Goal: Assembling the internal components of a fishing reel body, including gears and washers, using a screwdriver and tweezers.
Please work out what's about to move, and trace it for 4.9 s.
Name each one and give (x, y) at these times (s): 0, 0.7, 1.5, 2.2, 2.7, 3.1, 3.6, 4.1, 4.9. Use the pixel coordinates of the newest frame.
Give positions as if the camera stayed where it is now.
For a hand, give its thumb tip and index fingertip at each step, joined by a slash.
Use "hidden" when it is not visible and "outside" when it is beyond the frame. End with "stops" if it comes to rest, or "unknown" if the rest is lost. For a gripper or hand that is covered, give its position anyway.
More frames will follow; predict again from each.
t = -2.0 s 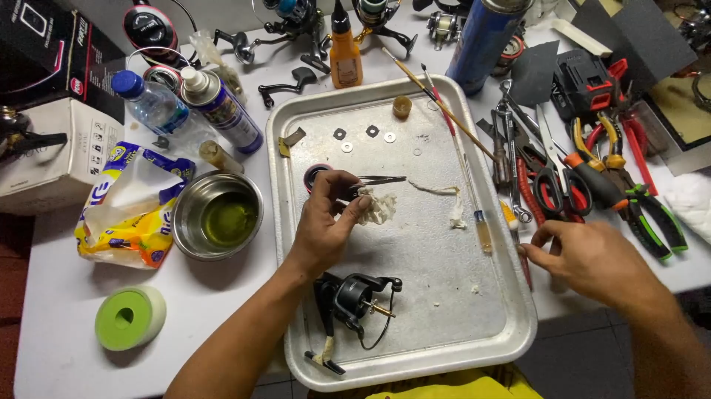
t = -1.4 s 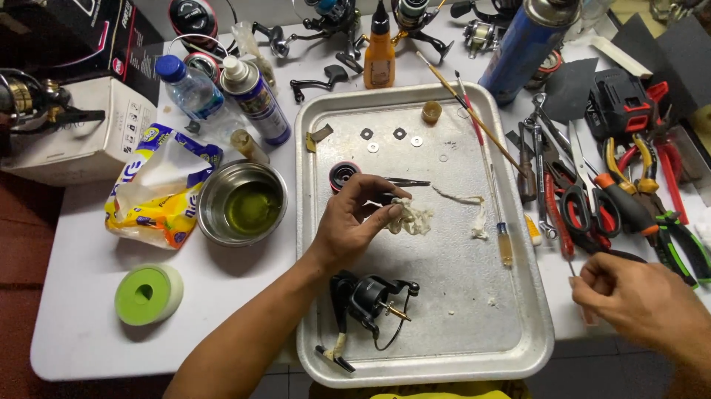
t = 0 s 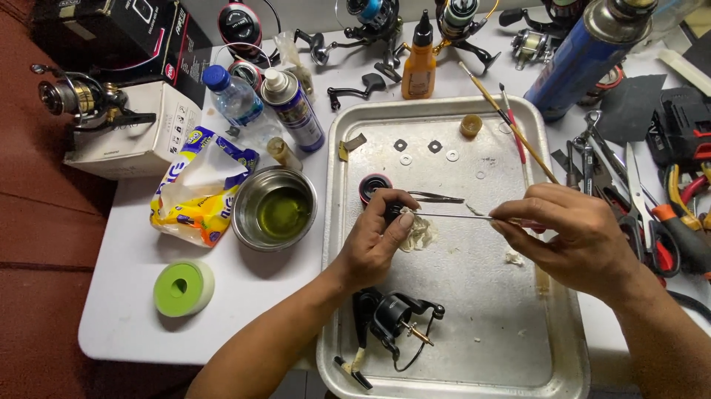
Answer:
red-handled screwdriver: (491, 218) (483, 226) (475, 235) (468, 236) (472, 230) (482, 219) (489, 221) stops
crumpled white tissue: (417, 233) (418, 236) (413, 245) (419, 226) (423, 210) (432, 222) (430, 220) (429, 216) (414, 215)
round black drag knob: (393, 213) (397, 231) (396, 245) (385, 226) (390, 209) (404, 208) (407, 210) (406, 210) (389, 197)
left hand: (407, 220)/(414, 205) (425, 238)/(414, 230) (433, 246)/(402, 249) (420, 227)/(400, 214) (387, 208)/(400, 201) (414, 216)/(419, 198) (401, 213)/(416, 191) (398, 213)/(412, 191) (380, 202)/(392, 184)
right hand: (493, 226)/(494, 219) (492, 230)/(487, 222) (482, 237)/(477, 230) (473, 240)/(471, 232) (473, 236)/(473, 228) (487, 225)/(486, 216) (492, 222)/(492, 216) stops

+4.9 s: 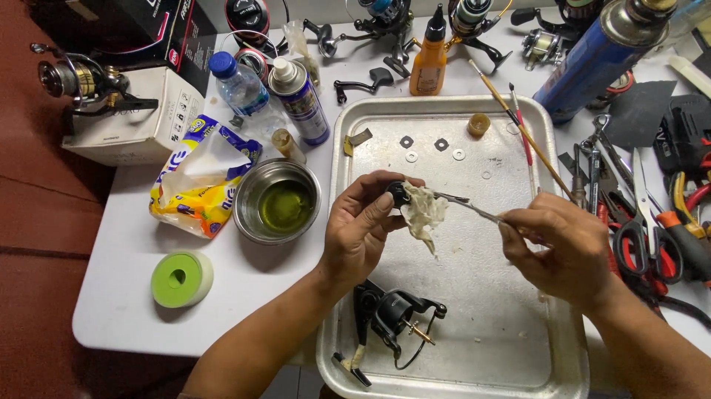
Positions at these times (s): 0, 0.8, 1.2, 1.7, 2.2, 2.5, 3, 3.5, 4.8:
red-handled screwdriver: (498, 222) (499, 216) (489, 222) (485, 230) (486, 227) (488, 229) (478, 230) (494, 228) (506, 215)
crumpled white tissue: (423, 213) (435, 217) (437, 219) (436, 225) (442, 205) (440, 212) (433, 190) (445, 204) (426, 199)
round black drag knob: (398, 194) (407, 204) (407, 203) (405, 204) (409, 203) (410, 206) (402, 196) (416, 207) (395, 190)
left hand: (388, 199)/(401, 180) (397, 209)/(406, 188) (396, 208)/(405, 188) (397, 209)/(404, 189) (404, 202)/(402, 185) (411, 205)/(403, 192) (398, 196)/(388, 186) (419, 217)/(419, 193) (392, 197)/(382, 185)
right hand: (501, 227)/(503, 222) (503, 224)/(504, 220) (493, 232)/(494, 227) (484, 236)/(482, 230) (483, 227)/(483, 229) (485, 226)/(486, 229) (473, 233)/(476, 238) (493, 228)/(492, 219) (503, 220)/(495, 215)

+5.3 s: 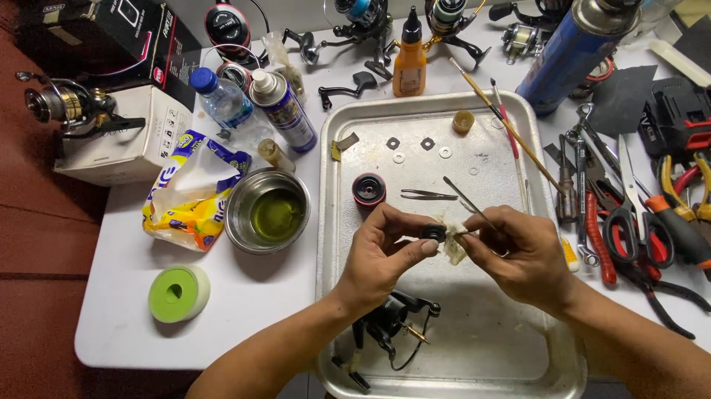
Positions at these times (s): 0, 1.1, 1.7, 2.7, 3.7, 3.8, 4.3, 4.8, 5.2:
red-handled screwdriver: (489, 224) (485, 220) (482, 221) (482, 223) (474, 233) (469, 239) (464, 231) (464, 227) (474, 210)
crumpled white tissue: (453, 242) (430, 217) (425, 214) (424, 224) (418, 223) (416, 227) (418, 232) (423, 235) (436, 225)
round black drag knob: (433, 233) (410, 224) (404, 214) (405, 222) (396, 221) (392, 218) (388, 216) (393, 215) (408, 222)
left hand: (436, 245)/(423, 221) (410, 238)/(411, 220) (413, 228)/(408, 198) (412, 236)/(405, 192) (403, 240)/(395, 207) (394, 234)/(386, 205) (392, 234)/(375, 209) (399, 230)/(375, 209) (409, 230)/(402, 196)
right hand: (464, 236)/(462, 229) (497, 224)/(488, 218) (487, 222)/(488, 219) (490, 221)/(490, 221) (482, 238)/(480, 231) (474, 241)/(471, 234) (474, 237)/(464, 226) (473, 235)/(463, 223) (479, 221)/(460, 211)

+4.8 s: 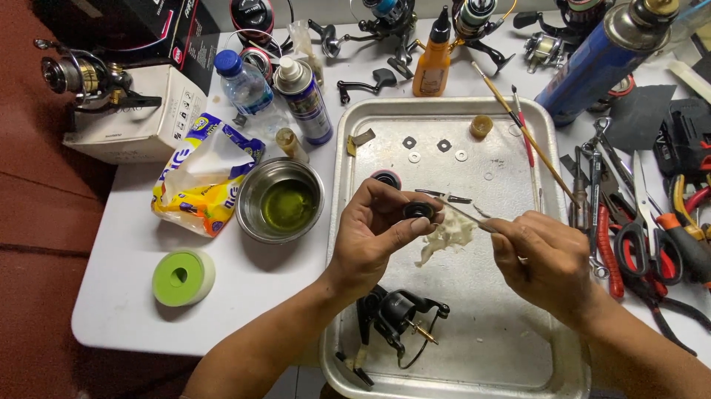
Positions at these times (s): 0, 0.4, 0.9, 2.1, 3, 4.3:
red-handled screwdriver: (489, 229) (497, 213) (502, 242) (493, 215) (477, 209) (475, 306)
crumpled white tissue: (448, 234) (459, 226) (459, 226) (459, 226) (459, 226) (431, 256)
round black drag knob: (418, 212) (430, 220) (449, 251) (449, 255) (430, 219) (436, 218)
left hand: (423, 227)/(400, 204) (432, 228)/(425, 195) (449, 260)/(442, 233) (448, 263)/(438, 243) (430, 226)/(438, 192) (438, 226)/(437, 196)
right hand: (495, 238)/(484, 225) (501, 225)/(481, 213) (482, 266)/(479, 249) (502, 216)/(477, 216) (478, 218)/(473, 215) (448, 262)/(433, 260)

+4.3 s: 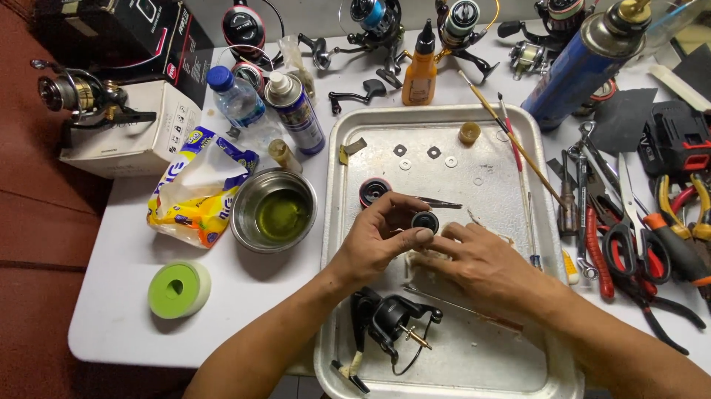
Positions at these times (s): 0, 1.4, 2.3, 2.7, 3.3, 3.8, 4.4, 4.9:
crumpled white tissue: (420, 262) (467, 245) (463, 272) (472, 281) (462, 256) (464, 266) (461, 250) (462, 240)
round black drag knob: (424, 224) (440, 238) (448, 260) (449, 263) (440, 252) (442, 250) (422, 242) (411, 243)
left hand: (427, 232)/(426, 202) (446, 254)/(452, 218) (447, 269)/(459, 224) (444, 277)/(455, 224) (445, 269)/(442, 240) (444, 266)/(449, 221) (449, 255)/(441, 234) (435, 239)/(436, 245)
right hand: (439, 267)/(424, 265) (468, 242)/(466, 224) (456, 244)/(451, 244) (453, 251)/(451, 252) (450, 252)/(451, 234) (446, 242)/(449, 255) (462, 245)/(458, 220) (461, 248)/(453, 223)

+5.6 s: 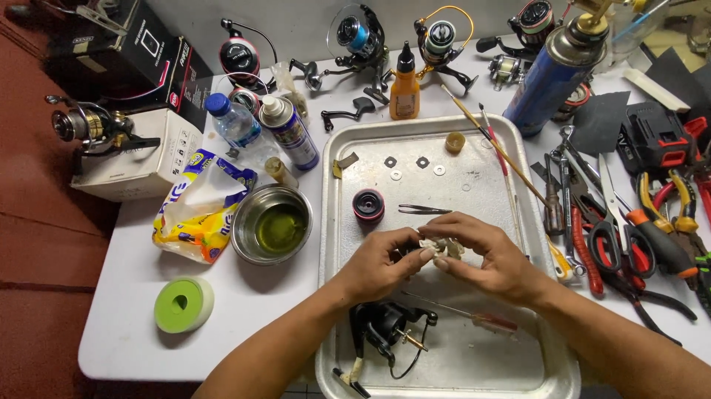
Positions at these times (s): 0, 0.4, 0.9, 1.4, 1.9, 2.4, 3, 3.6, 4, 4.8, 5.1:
crumpled white tissue: (442, 249) (439, 248) (428, 254) (423, 249) (425, 248) (426, 249) (451, 237) (436, 259) (446, 256) (434, 236) (435, 236)
round black drag knob: (409, 248) (406, 251) hidden hidden hidden hidden (414, 243) (418, 257) (431, 254) (426, 248) (424, 245)
left hand: (431, 253)/(428, 259) (436, 250)/(423, 262) (425, 241)/(413, 272) (424, 239)/(408, 264) (432, 243)/(419, 267) (426, 258)/(411, 279) (424, 256)/(435, 218) (421, 274)/(424, 240) (437, 268)/(432, 235) (423, 248)/(422, 224) (429, 260)/(424, 219)
right hand: (436, 259)/(419, 226) (441, 260)/(428, 226) (444, 257)/(431, 237) (434, 267)/(430, 224) (438, 257)/(428, 242) (442, 265)/(432, 243) (458, 231)/(455, 246) (434, 272)/(434, 261) (446, 266)/(437, 257) (444, 256)/(425, 237) (440, 250)/(437, 221)

